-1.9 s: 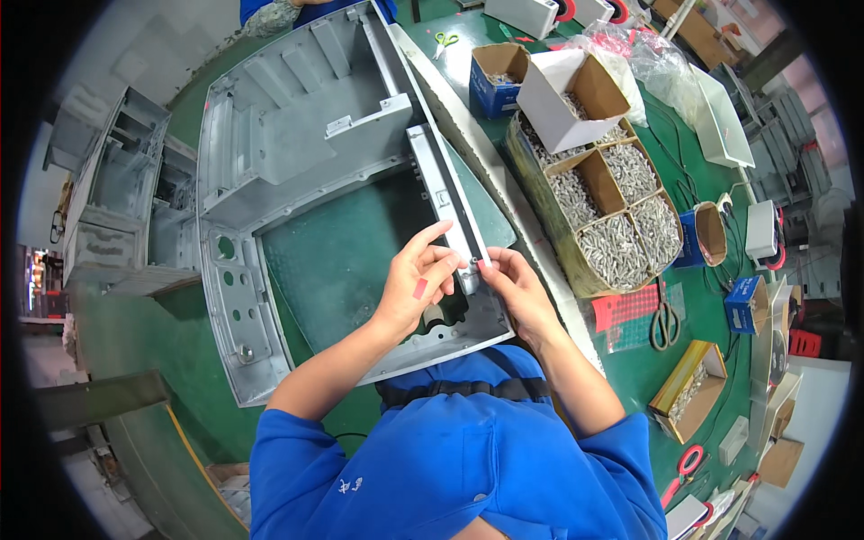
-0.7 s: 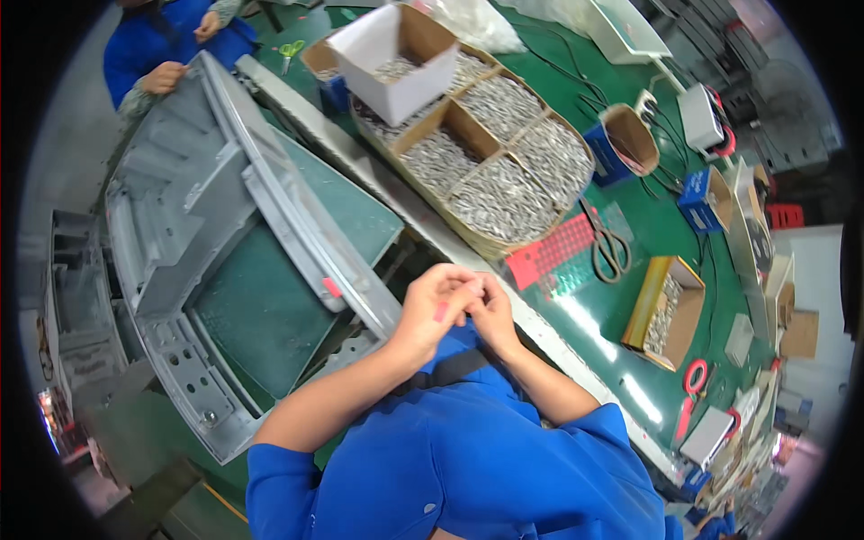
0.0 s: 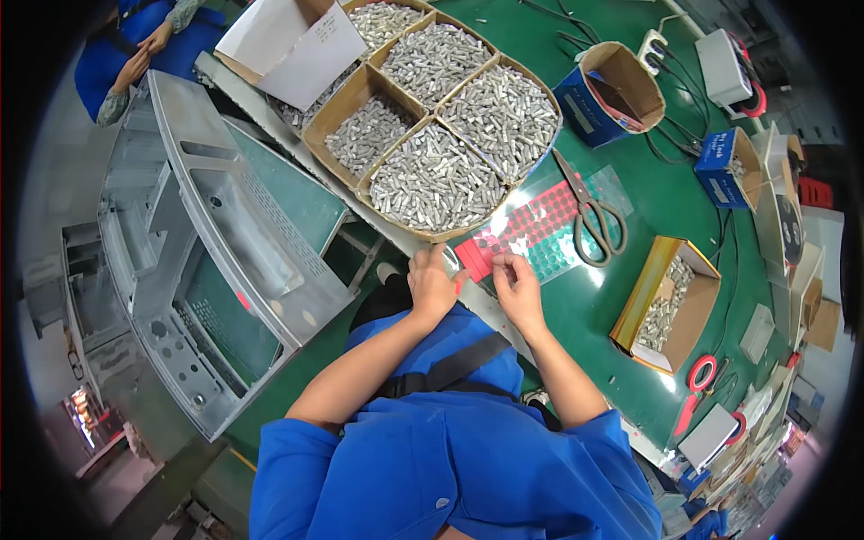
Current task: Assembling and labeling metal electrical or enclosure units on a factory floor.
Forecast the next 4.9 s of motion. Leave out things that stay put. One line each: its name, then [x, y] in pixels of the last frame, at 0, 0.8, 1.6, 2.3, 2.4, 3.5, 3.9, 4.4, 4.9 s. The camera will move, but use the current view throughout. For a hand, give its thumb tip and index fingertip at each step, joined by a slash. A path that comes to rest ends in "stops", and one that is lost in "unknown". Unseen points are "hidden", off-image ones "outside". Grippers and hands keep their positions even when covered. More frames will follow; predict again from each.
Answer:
red sticker sheet: [516, 231] [529, 232] [529, 232] [530, 231] [531, 231] [533, 222] [520, 245] stops
small red sticker: hidden hidden hidden hidden hidden hidden [452, 300] [289, 354] [215, 325]
small red sticker: hidden hidden hidden hidden hidden hidden [418, 263] [249, 313] [193, 295]
left hand: [460, 274]/[439, 245] [474, 296]/[461, 267] [516, 281]/[519, 267] [515, 281]/[513, 273] [514, 280]/[511, 272] [520, 275]/[528, 259] [438, 308]/[415, 265] [281, 358]/[246, 317] [209, 334]/[198, 295]
right hand: [498, 271]/[498, 264] [503, 291]/[513, 265] [518, 285]/[522, 264] [517, 283]/[519, 266] [517, 282]/[519, 265] [520, 278]/[520, 258] [501, 306]/[502, 286] [302, 354]/[298, 344] [218, 330]/[222, 326]

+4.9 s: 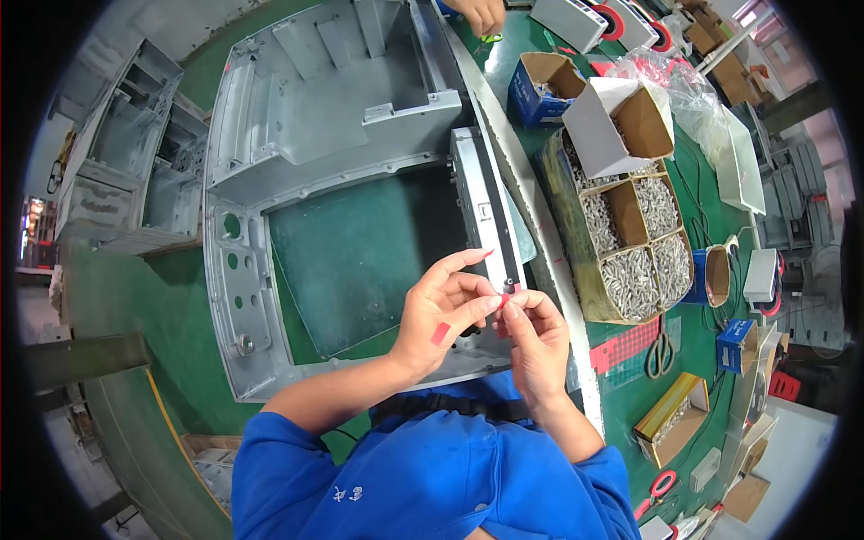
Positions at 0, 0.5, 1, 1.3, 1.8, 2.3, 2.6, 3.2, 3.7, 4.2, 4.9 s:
small red sticker: [505, 300] [442, 219] [459, 208] stops
small red sticker: [489, 252] [420, 191] [435, 182] [435, 179] [438, 179] [439, 176] [440, 176] [448, 181] stops
left hand: [493, 304]/[484, 254] [438, 220]/[421, 193] [450, 202]/[434, 184] [450, 201]/[436, 182] [451, 201]/[437, 181] [452, 203]/[437, 180] [451, 204]/[439, 180] [452, 201]/[447, 184] stops
right hand: [510, 307]/[510, 305] [536, 306]/[547, 283] [535, 311]/[549, 291] stops

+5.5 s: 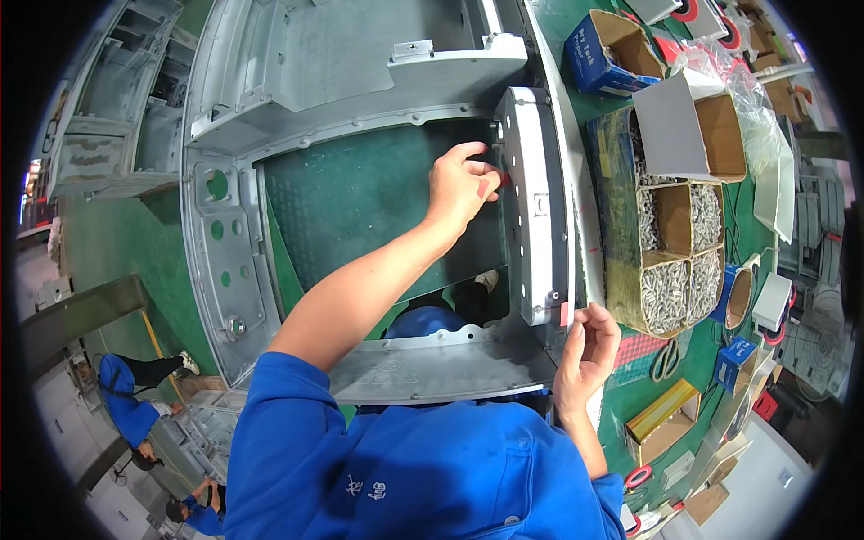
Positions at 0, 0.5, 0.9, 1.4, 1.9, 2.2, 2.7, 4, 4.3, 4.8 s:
small red sticker: [485, 147] [484, 143] [479, 137] [487, 153] [490, 154] [489, 154] [485, 153] [490, 152] [488, 140] [470, 170]
left hand: [493, 178]/[481, 150] [492, 179]/[480, 143] [491, 179]/[476, 141] [497, 179]/[485, 157] [494, 179]/[488, 158] [495, 178]/[489, 157] [495, 183]/[482, 156] [495, 176]/[487, 151] [498, 167]/[484, 141] [472, 181]/[464, 168]

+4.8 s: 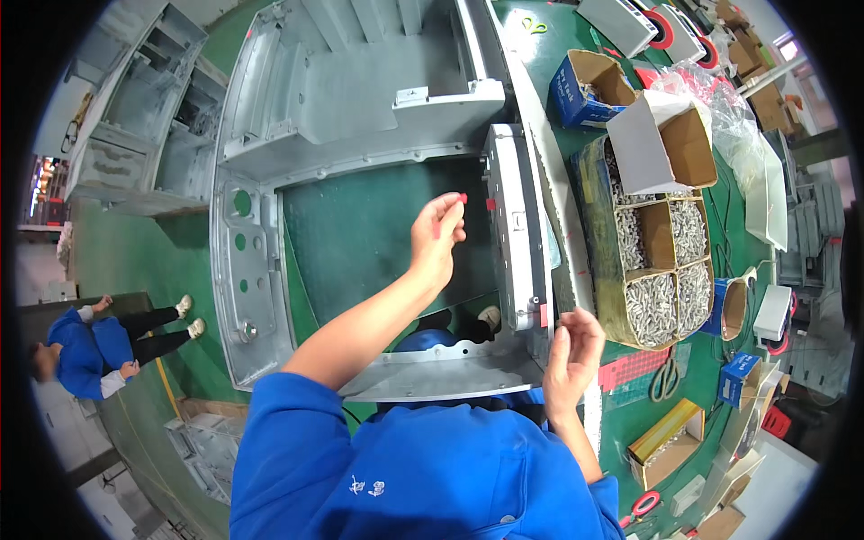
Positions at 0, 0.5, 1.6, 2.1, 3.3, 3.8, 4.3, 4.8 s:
small red sticker: [463, 198] [528, 297] [481, 249] [494, 255] stops
left hand: [464, 207]/[459, 197] [512, 299]/[522, 292] [478, 248]/[478, 252] [488, 251]/[490, 253] [490, 253]/[492, 253] stops
right hand: [564, 330]/[583, 311] [533, 310]/[539, 300] [553, 327]/[572, 303] [548, 335]/[564, 315] stops

